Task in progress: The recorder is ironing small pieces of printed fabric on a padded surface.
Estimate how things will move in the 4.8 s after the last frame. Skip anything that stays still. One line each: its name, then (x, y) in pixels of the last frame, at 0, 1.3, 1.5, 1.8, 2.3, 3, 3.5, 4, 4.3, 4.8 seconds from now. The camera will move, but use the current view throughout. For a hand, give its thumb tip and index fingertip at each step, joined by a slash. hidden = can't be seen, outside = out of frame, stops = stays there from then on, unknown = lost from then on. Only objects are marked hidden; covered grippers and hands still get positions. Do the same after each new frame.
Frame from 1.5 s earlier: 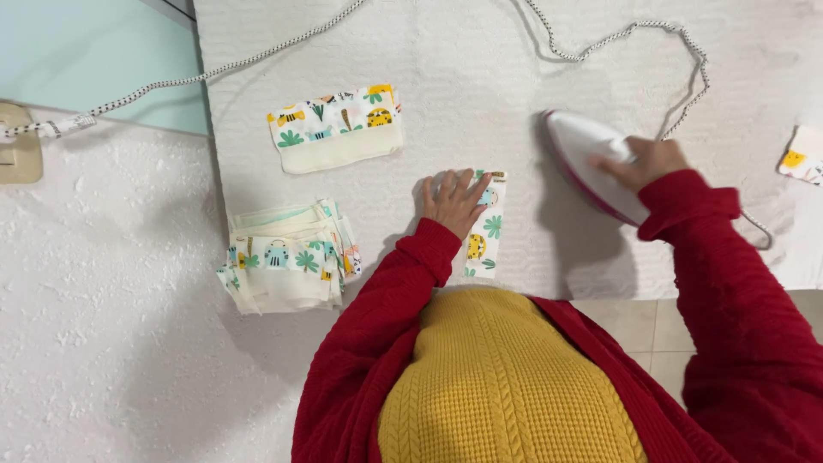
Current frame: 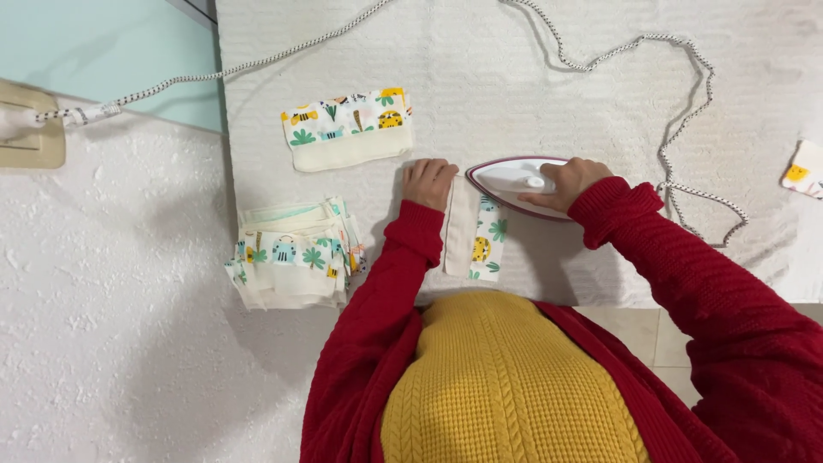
white and magenta iron: (530, 186) (493, 177) (493, 176) (493, 175) (491, 176) (490, 175) (490, 176) (520, 181) (546, 185) (516, 178)
left hand: (450, 176)/(454, 171) (419, 189)/(415, 183) (419, 190)/(415, 186) (418, 189)/(414, 186) (418, 190)/(413, 187) (418, 189)/(413, 186) (415, 189)/(411, 185) (412, 185)/(409, 178) stops
right hand: (521, 199)/(549, 184) (469, 196)/(498, 181) (468, 196)/(499, 186) (467, 196)/(496, 184) (467, 197)/(498, 184) (466, 196)/(498, 183) (465, 195)/(497, 185) (500, 189)/(535, 184) (529, 190)/(563, 185) (498, 183)/(530, 173)

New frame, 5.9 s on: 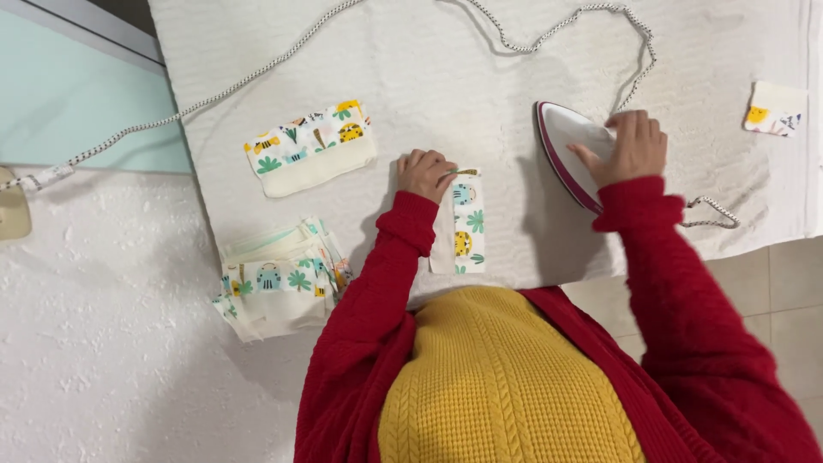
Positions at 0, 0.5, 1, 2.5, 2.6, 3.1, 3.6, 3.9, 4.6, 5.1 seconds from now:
white and magenta iron: (585, 158) (591, 159) (591, 159) (591, 159) (591, 159) (591, 159) (589, 159) (582, 159) (533, 174) (509, 164)
cream fabric piece with tiger and leopard print: (458, 223) (458, 224) (445, 200) stops
left hand: (455, 177)/(453, 170) (459, 177)/(456, 171) (395, 234)/(381, 214) (433, 158)/(437, 152) (432, 160)/(437, 151) (429, 177)/(451, 152) (465, 190)/(466, 155) (471, 190)/(472, 153) (470, 188)/(464, 150) (452, 187)/(431, 152)
right hand: (571, 150)/(613, 130) (476, 205)/(491, 159) (476, 176)/(475, 170) (480, 159)/(477, 154) (480, 160)/(477, 154) (480, 161)/(476, 156) (546, 139)/(546, 135) (574, 148)/(604, 141) (524, 181)/(554, 164) (498, 173)/(529, 158)

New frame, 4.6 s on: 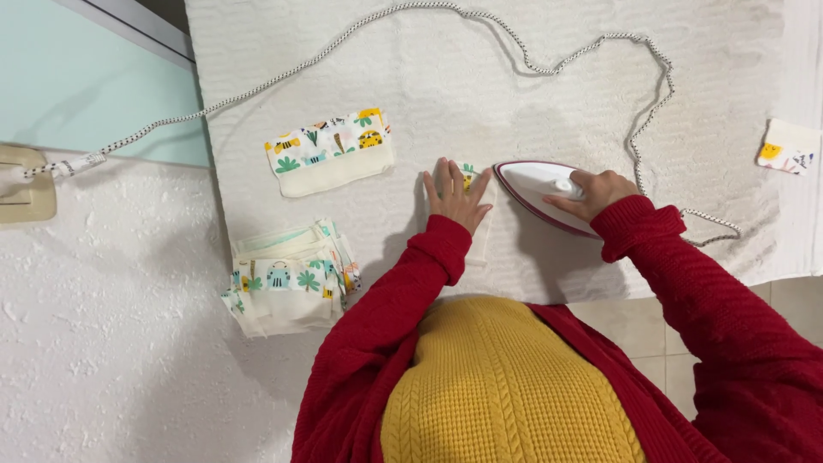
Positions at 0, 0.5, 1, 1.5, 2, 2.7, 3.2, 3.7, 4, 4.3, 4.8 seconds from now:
white and magenta iron: (554, 195) (530, 184) (501, 170) (478, 158) stops
left hand: (489, 206)/(485, 168) (472, 203)/(453, 167) (449, 198)/(426, 168) (416, 200)/(419, 192) (416, 206)/(426, 200) (416, 207)/(426, 201) (415, 207)/(425, 202) (416, 207)/(426, 201) (415, 205)/(426, 199) (415, 206)/(425, 200) (409, 206)/(419, 196)
right hand: (545, 201)/(574, 187) (519, 192)/(550, 180) (486, 176)/(517, 158) (463, 172)/(490, 156) (460, 176)/(490, 165) (460, 177)/(489, 166) (459, 177)/(487, 165) (460, 178)/(487, 165) (460, 176)/(490, 165) (460, 176)/(488, 163) (465, 172)/(495, 159)

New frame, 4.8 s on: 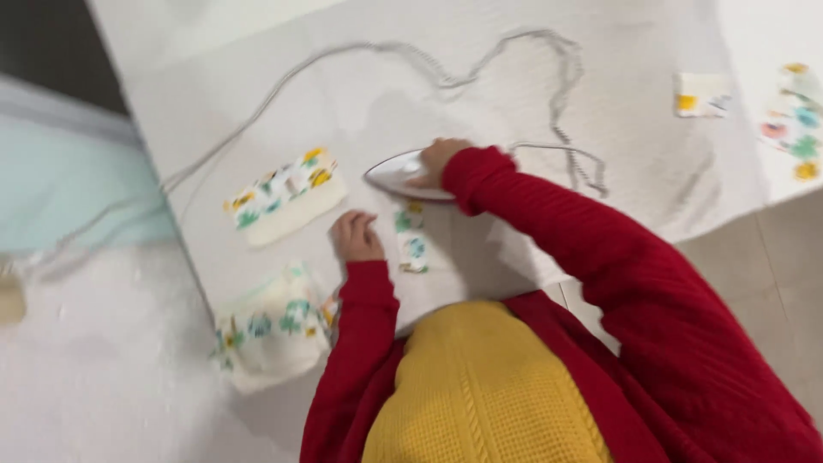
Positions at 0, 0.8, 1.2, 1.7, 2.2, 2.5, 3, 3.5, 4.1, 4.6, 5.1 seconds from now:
white and magenta iron: (418, 175) (467, 185) (461, 260) (457, 259) (433, 259) (445, 260) (431, 195) (424, 190) (549, 163) (559, 168) (550, 184)
cream fabric piece with tiger and leopard print: (423, 231) (423, 231) (413, 212) (403, 211) (390, 220) (390, 220) (390, 220) (390, 220) (438, 215) (444, 219) (298, 273)
left hand: (366, 229)/(372, 218) (373, 245)/(363, 235) (411, 262)/(402, 254) (407, 259)/(398, 263) (378, 259)/(371, 248) (376, 248)/(369, 238) (385, 214)/(377, 198) (387, 205)/(379, 189) (421, 177)/(416, 172) (422, 174)/(418, 172) (383, 208)/(363, 184)
right hand: (410, 187)/(438, 169) (486, 175)/(519, 164) (484, 268)/(508, 245) (469, 276)/(498, 259) (440, 277)/(471, 255) (448, 274)/(480, 256) (450, 198)/(486, 187) (443, 197)/(481, 184) (518, 178)/(551, 176) (518, 172)/(550, 171) (555, 163)/(597, 163)

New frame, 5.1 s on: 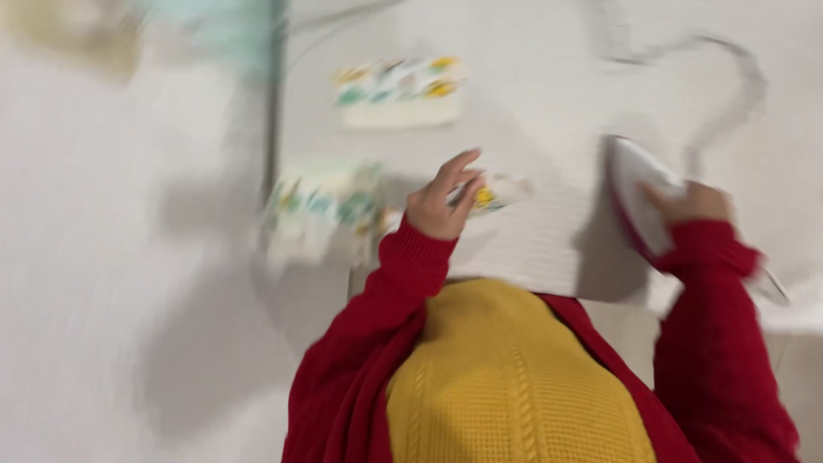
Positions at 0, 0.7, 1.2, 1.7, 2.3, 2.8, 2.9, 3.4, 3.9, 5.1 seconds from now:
white and magenta iron: (653, 203) (619, 169) (571, 206) (571, 206) (571, 206) (571, 206) (571, 206) (571, 206) (571, 206) (707, 182)
cream fabric piece with tiger and leopard print: (473, 199) (292, 247) (286, 242) (272, 269) (290, 266) (287, 265) (285, 268) (294, 287) (324, 269) hidden
cream fabric piece with leaf and animal print: (400, 96) (400, 96) (400, 96) (400, 96) (400, 96) (400, 96) (400, 96) (400, 96) (400, 96) (367, 157)
left hand: (476, 180)/(468, 150) (271, 247)/(252, 241) (296, 214)/(272, 194) (278, 243)/(243, 220) (286, 255)/(255, 237) (281, 257)/(244, 236) (280, 259)/(240, 241) (284, 289)/(313, 252) (279, 265)/(245, 254) (386, 144)/(382, 141)
right hand: (641, 188)/(683, 201) (629, 142)/(653, 134) (387, 194)/(396, 192) (365, 240)/(378, 246) (370, 258)/(373, 249) (362, 250)/(367, 246) (355, 253)/(364, 253) (337, 280)/(338, 268) (396, 251)/(409, 246) (634, 182)/(651, 178)

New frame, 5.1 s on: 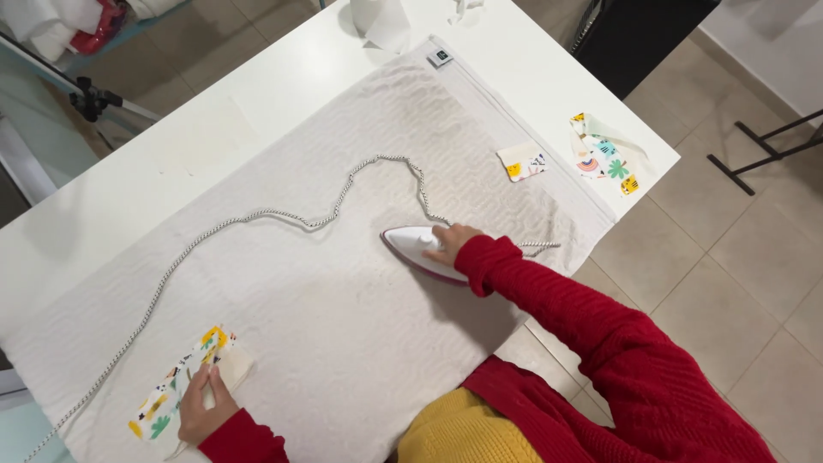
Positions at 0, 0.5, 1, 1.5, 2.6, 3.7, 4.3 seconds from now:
white and magenta iron: (430, 252) (399, 293) (297, 345) (280, 353) (362, 328) (358, 313) (364, 303)
cream fabric piece with leaf and animal print: (197, 399) (317, 347) (304, 344) (304, 344) (316, 331) (327, 354) (326, 349)
left hand: (212, 370)/(207, 371) (369, 354)/(370, 345) (344, 395)/(339, 385) (306, 408)/(305, 399) (308, 327)/(280, 322) (305, 370)/(274, 365) (297, 369)/(267, 362)
right hand: (423, 252)/(437, 237) (418, 273)/(434, 247) (329, 325)/(346, 294) (322, 334)/(336, 307) (390, 322)/(406, 305) (380, 306)/(399, 292) (366, 310)/(384, 284)

